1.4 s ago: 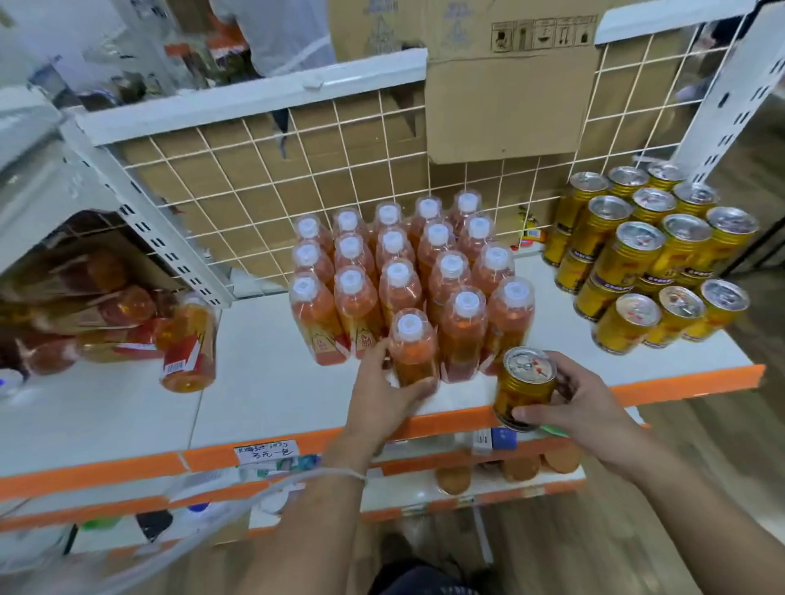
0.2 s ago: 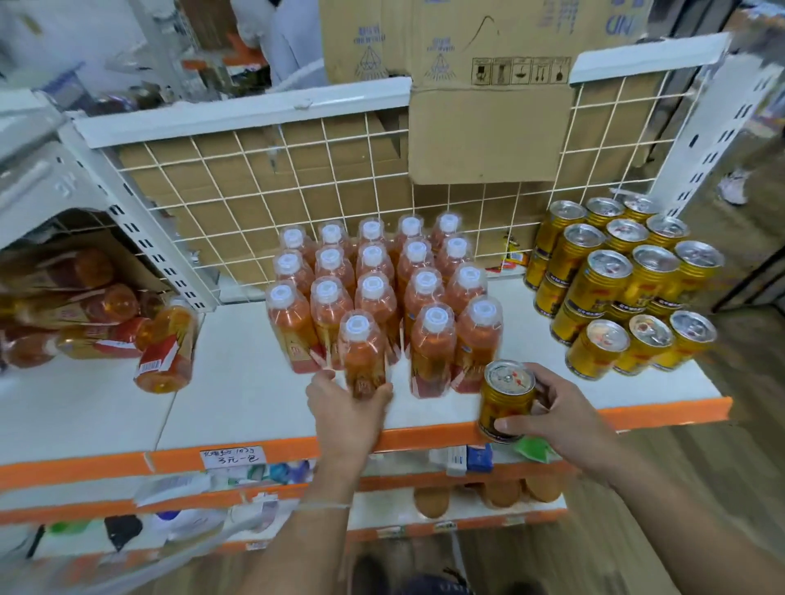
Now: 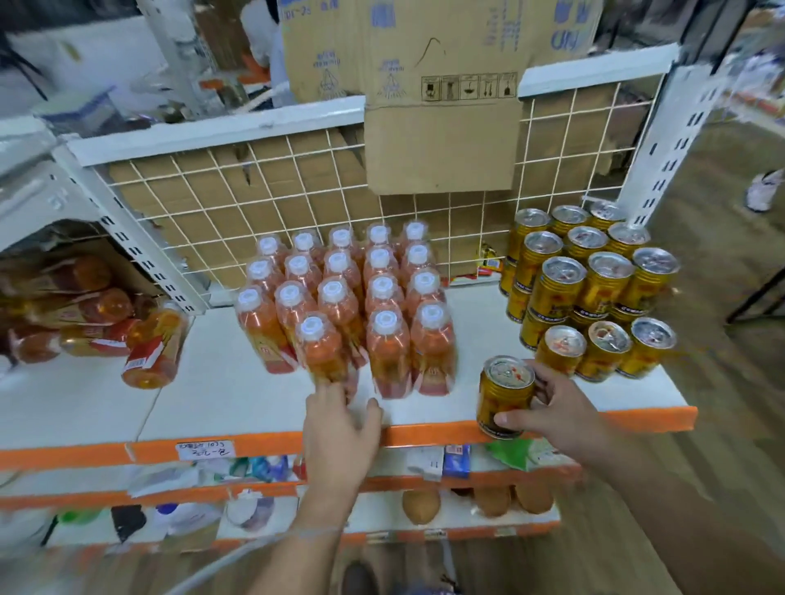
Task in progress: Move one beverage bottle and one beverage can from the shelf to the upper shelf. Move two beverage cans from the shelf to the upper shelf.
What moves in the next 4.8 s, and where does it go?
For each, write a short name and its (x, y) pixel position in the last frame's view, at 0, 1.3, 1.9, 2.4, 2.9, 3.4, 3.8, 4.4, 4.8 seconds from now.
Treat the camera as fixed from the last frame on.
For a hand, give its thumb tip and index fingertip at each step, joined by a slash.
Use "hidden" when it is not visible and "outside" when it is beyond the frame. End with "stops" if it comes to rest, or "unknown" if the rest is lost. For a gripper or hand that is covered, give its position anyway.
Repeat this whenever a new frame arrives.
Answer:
gold beverage can: (504, 396) (731, 299) (676, 308) (663, 313) stops
left hand: (374, 398)/(356, 397) (624, 359)/(599, 337) (648, 377)/(618, 363) (643, 367)/(612, 353) (610, 374)/(575, 348) (333, 379)/(317, 357) (324, 359)/(308, 308) (316, 356)/(310, 316) (306, 362)/(308, 317)
right hand: (499, 426)/(500, 374) (720, 329)/(728, 284) (688, 339)/(685, 294) (673, 339)/(666, 293) (708, 311)/(734, 261) (449, 322)/(444, 290) (365, 346)/(364, 320) (366, 359)/(362, 317) (381, 342)/(365, 305)

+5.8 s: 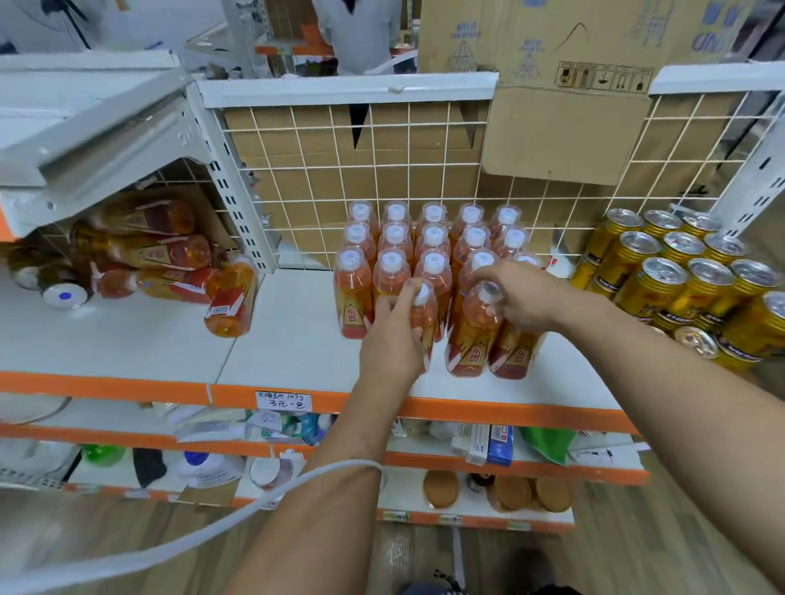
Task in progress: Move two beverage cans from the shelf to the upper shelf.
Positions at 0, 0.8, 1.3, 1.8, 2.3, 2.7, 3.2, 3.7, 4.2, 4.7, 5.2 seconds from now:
orange drink bottle with white cap: (475, 331) (469, 335) (454, 335) stops
left hand: (414, 333)/(417, 279) (439, 331)/(433, 276) (383, 343)/(366, 315) (130, 396)/(111, 359) outside outside outside outside outside outside outside
right hand: (498, 303)/(472, 277) (484, 311)/(463, 276) (445, 306)/(434, 272) (212, 381)/(212, 335) outside/(14, 347) outside outside outside outside outside outside

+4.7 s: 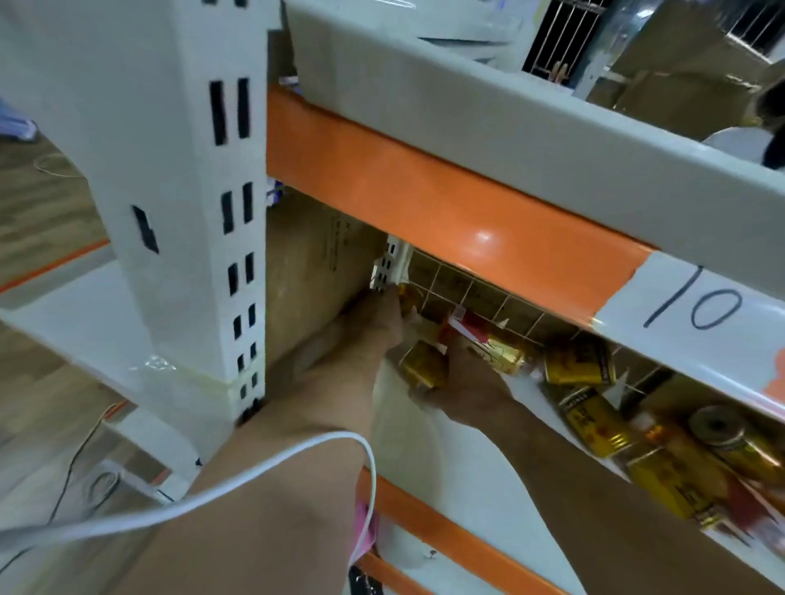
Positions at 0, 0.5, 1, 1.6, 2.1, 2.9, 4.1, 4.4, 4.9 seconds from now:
gold beverage can: (406, 299) (467, 433) outside hidden hidden hidden outside outside outside
gold beverage can: (424, 366) (595, 489) outside hidden hidden hidden outside outside outside
left hand: (416, 311)/(393, 295) (507, 451)/(466, 424) unknown
right hand: (409, 394)/(439, 339) (602, 577)/(596, 478) unknown

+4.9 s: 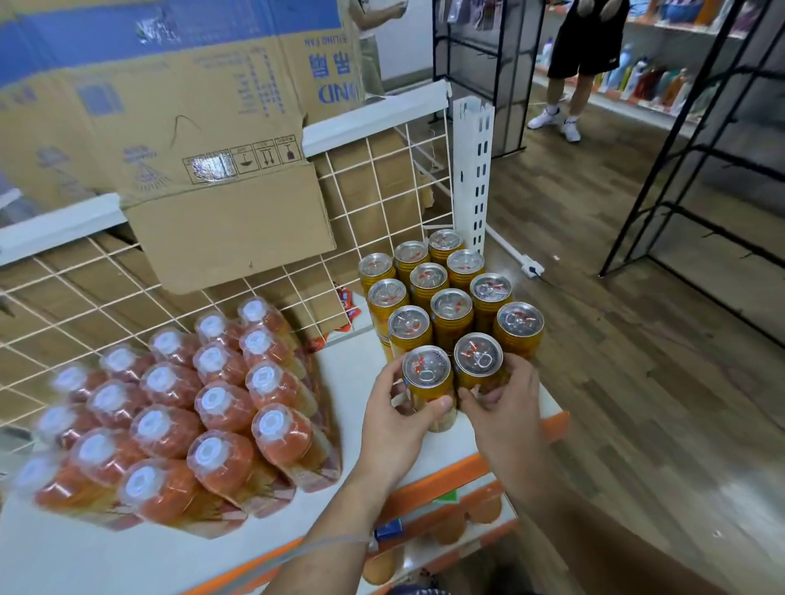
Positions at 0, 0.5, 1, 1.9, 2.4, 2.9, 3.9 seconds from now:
left hand: (450, 397)/(417, 355) (450, 398)/(418, 357) (440, 410)/(417, 370) (316, 462)/(282, 415) outside outside outside
right hand: (459, 390)/(493, 355) (461, 380)/(491, 356) (475, 402)/(498, 377) (351, 460)/(343, 420) outside outside outside

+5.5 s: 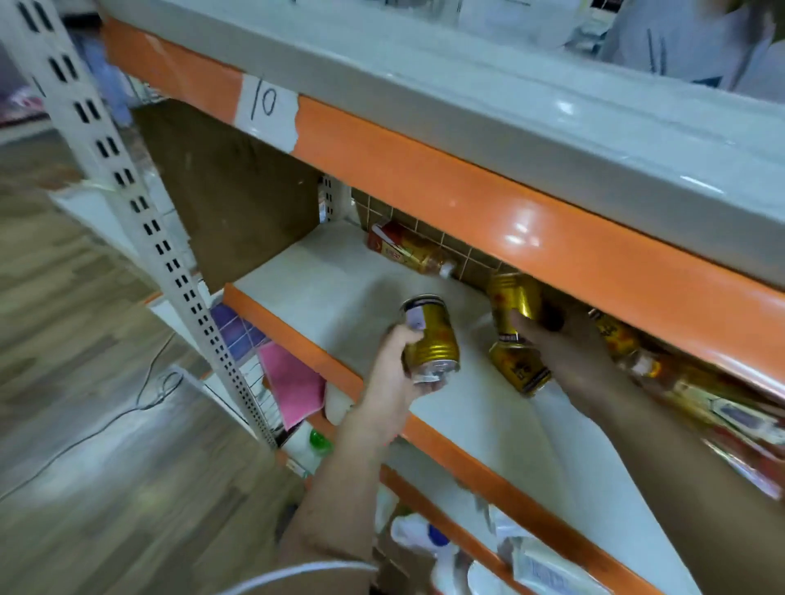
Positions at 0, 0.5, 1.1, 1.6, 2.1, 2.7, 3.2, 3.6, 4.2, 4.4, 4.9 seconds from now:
gold beverage can: (429, 337) (450, 429) outside hidden hidden hidden outside outside outside outside outside
gold beverage can: (515, 307) (699, 579) hidden hidden hidden hidden hidden hidden hidden outside outside
left hand: (439, 330)/(435, 331) (481, 423)/(469, 400) outside unknown
right hand: (511, 309)/(519, 302) (639, 539)/(550, 454) unknown

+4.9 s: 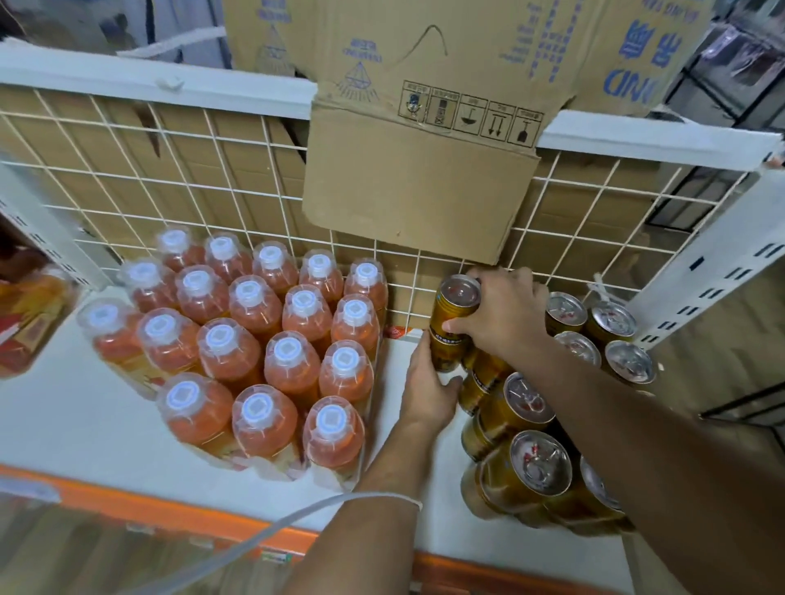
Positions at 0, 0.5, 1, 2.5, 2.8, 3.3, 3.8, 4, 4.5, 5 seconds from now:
gold beverage can: (455, 309) (459, 311) (468, 320) hidden hidden hidden hidden hidden hidden hidden
left hand: (460, 382)/(441, 331) (459, 386)/(449, 333) (467, 390)/(476, 360) outside outside outside outside outside outside outside
right hand: (439, 320)/(463, 279) (446, 319)/(479, 279) (519, 356)/(539, 306) outside outside outside outside outside outside outside

